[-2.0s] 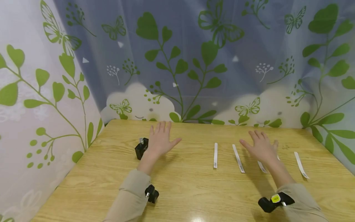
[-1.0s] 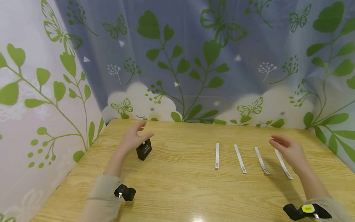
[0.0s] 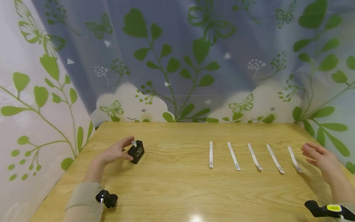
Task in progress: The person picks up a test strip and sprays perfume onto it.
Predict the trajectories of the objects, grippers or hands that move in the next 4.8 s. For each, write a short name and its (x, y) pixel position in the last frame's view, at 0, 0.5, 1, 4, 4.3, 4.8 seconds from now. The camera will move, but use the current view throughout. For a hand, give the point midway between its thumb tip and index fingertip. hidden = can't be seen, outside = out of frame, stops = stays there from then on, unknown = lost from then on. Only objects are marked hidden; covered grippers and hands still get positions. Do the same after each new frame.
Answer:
black perfume bottle: (136, 152) (136, 152) (137, 152) (135, 144) (137, 144) (148, 141)
white paper test strip: (294, 160) (294, 160) (294, 160) (289, 154) (283, 153) (268, 148)
left hand: (137, 145) (138, 145) (139, 145) (138, 135) (141, 134) (153, 132)

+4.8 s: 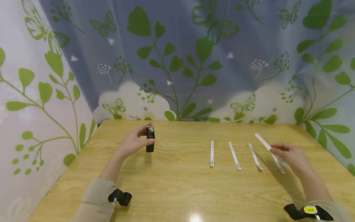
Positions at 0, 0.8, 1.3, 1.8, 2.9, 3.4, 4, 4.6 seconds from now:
black perfume bottle: (150, 139) (161, 140) (166, 141) (169, 141) (177, 143) (178, 143) (176, 143) (174, 143)
white paper test strip: (270, 149) (250, 146) (238, 146) (230, 147) (220, 144) (217, 147) (214, 152) (211, 153)
left hand: (155, 130) (166, 131) (172, 131) (176, 131) (184, 135) stops
right hand: (264, 146) (246, 143) (235, 143) (228, 144) (219, 141) (216, 147) (212, 153) (210, 154)

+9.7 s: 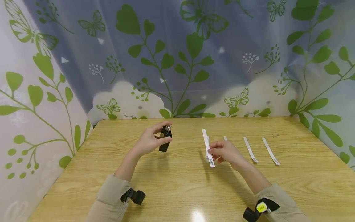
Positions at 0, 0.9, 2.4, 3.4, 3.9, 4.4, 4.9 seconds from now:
black perfume bottle: (165, 139) (164, 140) (163, 143) (164, 150) stops
white paper test strip: (208, 149) (227, 143) (280, 145) hidden hidden (294, 150) (294, 151)
left hand: (172, 130) (172, 131) (171, 134) (173, 142) stops
right hand: (207, 148) (229, 146) (277, 147) unknown

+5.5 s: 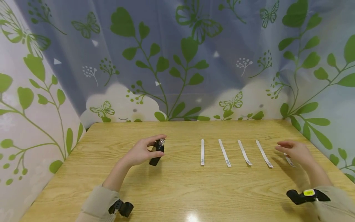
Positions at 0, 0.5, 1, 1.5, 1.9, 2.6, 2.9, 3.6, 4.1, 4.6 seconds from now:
white paper test strip: (264, 154) (264, 154) (264, 154) (264, 154) (264, 154) (261, 154) (264, 154) (254, 146) (238, 145) (231, 144)
right hand: (271, 143) (260, 146) (259, 151) (260, 153) (260, 154) (259, 154) (260, 151) (250, 145) (234, 142) (229, 142)

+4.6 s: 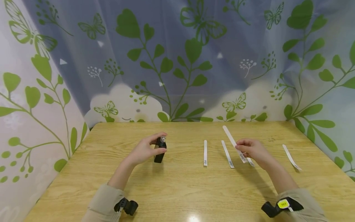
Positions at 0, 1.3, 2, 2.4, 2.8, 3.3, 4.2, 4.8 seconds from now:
white paper test strip: (235, 145) (217, 152) (212, 155) (210, 155) (210, 155) (210, 156) (208, 158) (207, 157)
right hand: (232, 143) (215, 152) (210, 155) (209, 156) (209, 155) (209, 156) (206, 157) (207, 158)

